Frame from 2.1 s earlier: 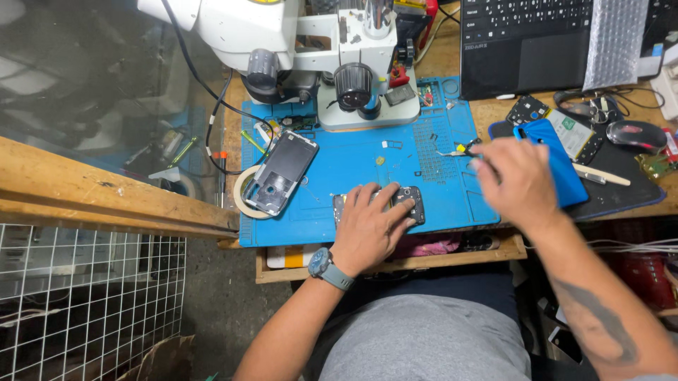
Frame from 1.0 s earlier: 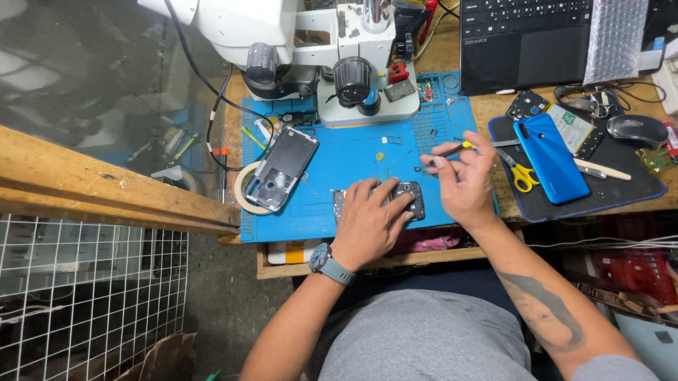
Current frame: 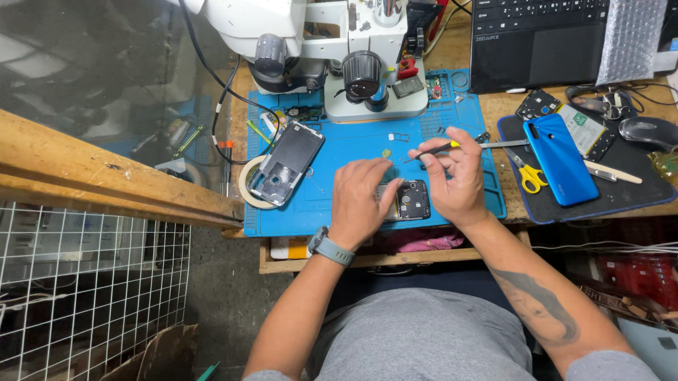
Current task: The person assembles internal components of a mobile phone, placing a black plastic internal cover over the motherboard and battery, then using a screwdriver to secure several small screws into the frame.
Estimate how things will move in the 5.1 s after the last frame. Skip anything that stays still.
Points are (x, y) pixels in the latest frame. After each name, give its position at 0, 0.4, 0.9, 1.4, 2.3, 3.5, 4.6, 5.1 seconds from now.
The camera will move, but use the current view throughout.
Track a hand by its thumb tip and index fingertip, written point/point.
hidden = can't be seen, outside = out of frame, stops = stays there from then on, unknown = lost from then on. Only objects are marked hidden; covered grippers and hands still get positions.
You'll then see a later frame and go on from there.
black precision screwdriver with yellow cap: (434, 150) (422, 165) (416, 175) (412, 175) (410, 171) (393, 166) (397, 183) (418, 187)
left hand: (399, 183)/(389, 163) (396, 180)/(391, 177) (409, 212)/(388, 176) (408, 219)/(385, 179) (393, 226)/(380, 178) (374, 191)/(366, 176) (375, 197)/(370, 193) (396, 229)/(377, 187)
right hand: (425, 158)/(447, 131) (414, 174)/(435, 145) (407, 181)/(420, 158) (402, 182)/(409, 157) (398, 175)/(401, 156) (390, 172)/(398, 150) (386, 189)/(391, 166) (414, 189)/(419, 169)

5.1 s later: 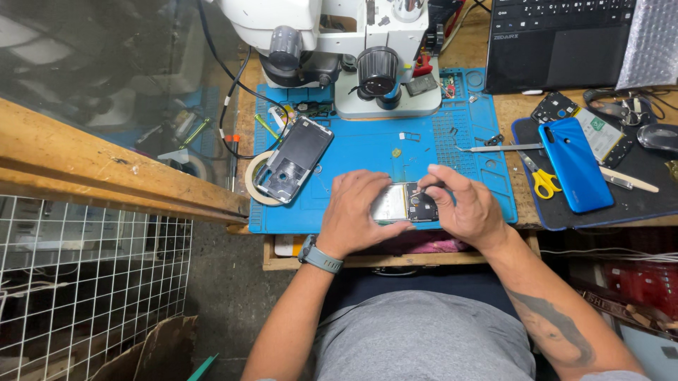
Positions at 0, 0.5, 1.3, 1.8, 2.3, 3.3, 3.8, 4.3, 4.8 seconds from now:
black precision screwdriver with yellow cap: (431, 185) (417, 189) (418, 186) (432, 177) (434, 162) (411, 188) (417, 185) stops
left hand: (406, 227)/(389, 184) (403, 226)/(390, 186) (402, 226)/(390, 188) (405, 228)/(391, 189) (397, 205)/(388, 184) (391, 200)/(388, 194) stops
right hand: (426, 187)/(433, 167) (412, 198)/(416, 177) (413, 196)/(414, 175) (427, 187)/(428, 156) (424, 167)/(433, 142) (401, 195)/(411, 169) (410, 191)/(422, 165) (413, 192)/(428, 167) (412, 193)/(428, 166)

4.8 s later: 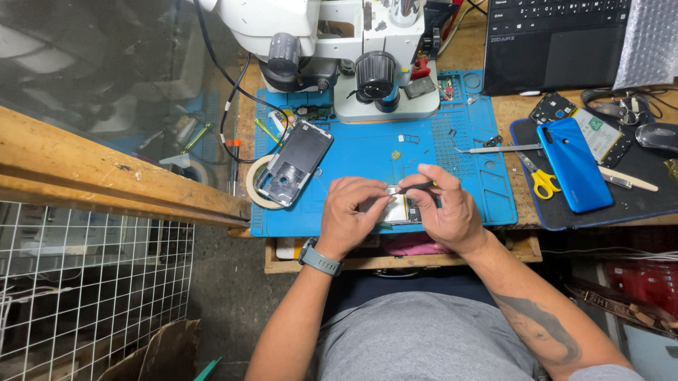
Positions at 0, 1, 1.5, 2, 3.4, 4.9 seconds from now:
black precision screwdriver with yellow cap: (416, 186) (436, 174) (430, 175) (436, 169) (444, 153) (440, 180)
left hand: (389, 200)/(385, 197) (400, 226)/(392, 189) (400, 228)/(394, 190) (403, 227)/(395, 189) (405, 219)/(392, 188) (404, 219)/(390, 182)
right hand: (409, 194)/(424, 167) (427, 176)/(441, 157) (412, 182)/(422, 155) (424, 177)/(428, 148) (434, 156)/(449, 134) (432, 184)/(449, 164)

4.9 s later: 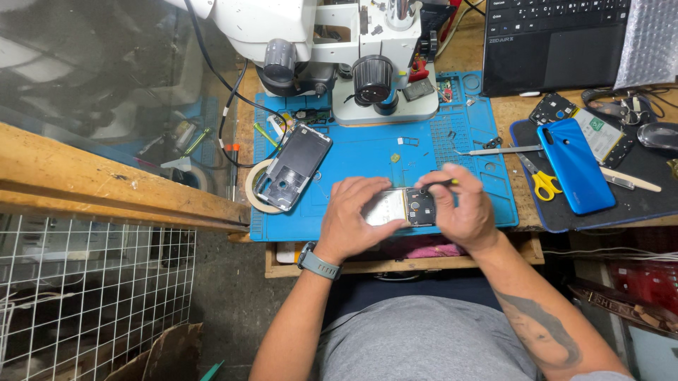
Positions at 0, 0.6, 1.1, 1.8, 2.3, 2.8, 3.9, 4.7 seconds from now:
black precision screwdriver with yellow cap: (440, 184) (453, 180) (442, 180) (446, 172) (447, 165) (436, 153) (413, 192) (454, 191)
left hand: (404, 223)/(389, 186) (400, 231)/(392, 192) (400, 230)/(391, 191) (400, 231)/(391, 192) (400, 230)/(391, 192) (402, 223)/(389, 191) (389, 205)/(386, 202) (402, 235)/(391, 194)
right hand: (431, 188)/(448, 168) (448, 181)/(466, 165) (423, 190)/(441, 164) (432, 174)/(441, 157) (442, 172)/(451, 140) (425, 159)/(441, 134) (403, 199)/(416, 174) (447, 192)/(458, 173)

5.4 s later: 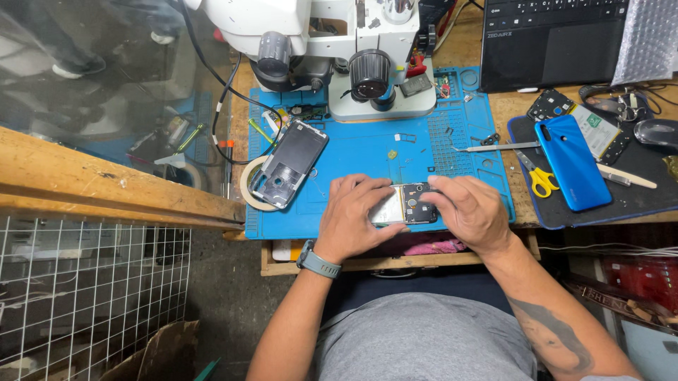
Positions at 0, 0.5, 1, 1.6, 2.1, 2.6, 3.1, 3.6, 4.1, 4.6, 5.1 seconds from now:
black precision screwdriver with yellow cap: (436, 192) (441, 184) (440, 181) (439, 143) (438, 145) (432, 162) (412, 184) (413, 183) (418, 178) (416, 182) (414, 185)
left hand: (400, 228)/(392, 191) (399, 228)/(391, 191) (399, 229)/(392, 191) (403, 223)/(388, 191) (398, 213)/(388, 188) (392, 200)/(385, 184) (387, 196)/(385, 190) (387, 197)/(382, 194) (383, 197)/(375, 201) stops
right hand: (423, 195)/(435, 176) (429, 185)/(434, 176) (429, 186)/(432, 167) (432, 147)/(442, 123) (433, 149)/(443, 124) (430, 168)/(441, 144) (413, 189)/(420, 171) (415, 190)/(424, 170) (416, 185)/(428, 158) (413, 190)/(424, 165) (411, 193)/(420, 169)

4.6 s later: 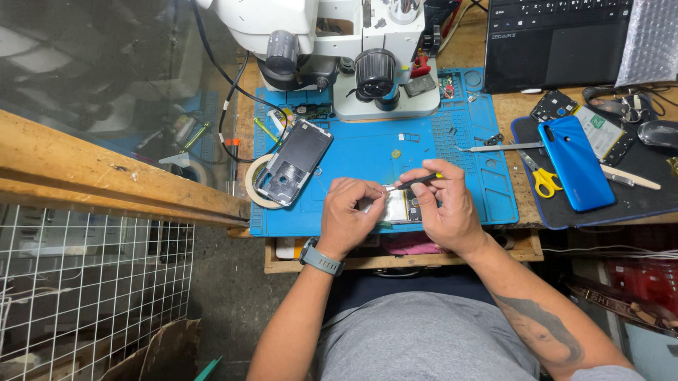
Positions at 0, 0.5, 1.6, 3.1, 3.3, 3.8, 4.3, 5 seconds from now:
black precision screwdriver with yellow cap: (417, 181) (416, 183) (463, 192) (447, 184) (459, 197) (460, 202) (456, 207) (444, 203)
left hand: (382, 197)/(377, 199) (384, 197)/(377, 201) (385, 195)/(386, 192) (410, 204)/(410, 197) (421, 209)/(414, 207) (428, 215)/(420, 214) (431, 220)/(424, 216) (439, 225)/(436, 203)
right hand: (415, 189)/(426, 164) (412, 192)/(422, 167) (460, 195)/(470, 174) (439, 186)/(441, 166) (450, 202)/(469, 183) (451, 208)/(469, 187) (446, 214)/(461, 193) (440, 206)/(449, 194)

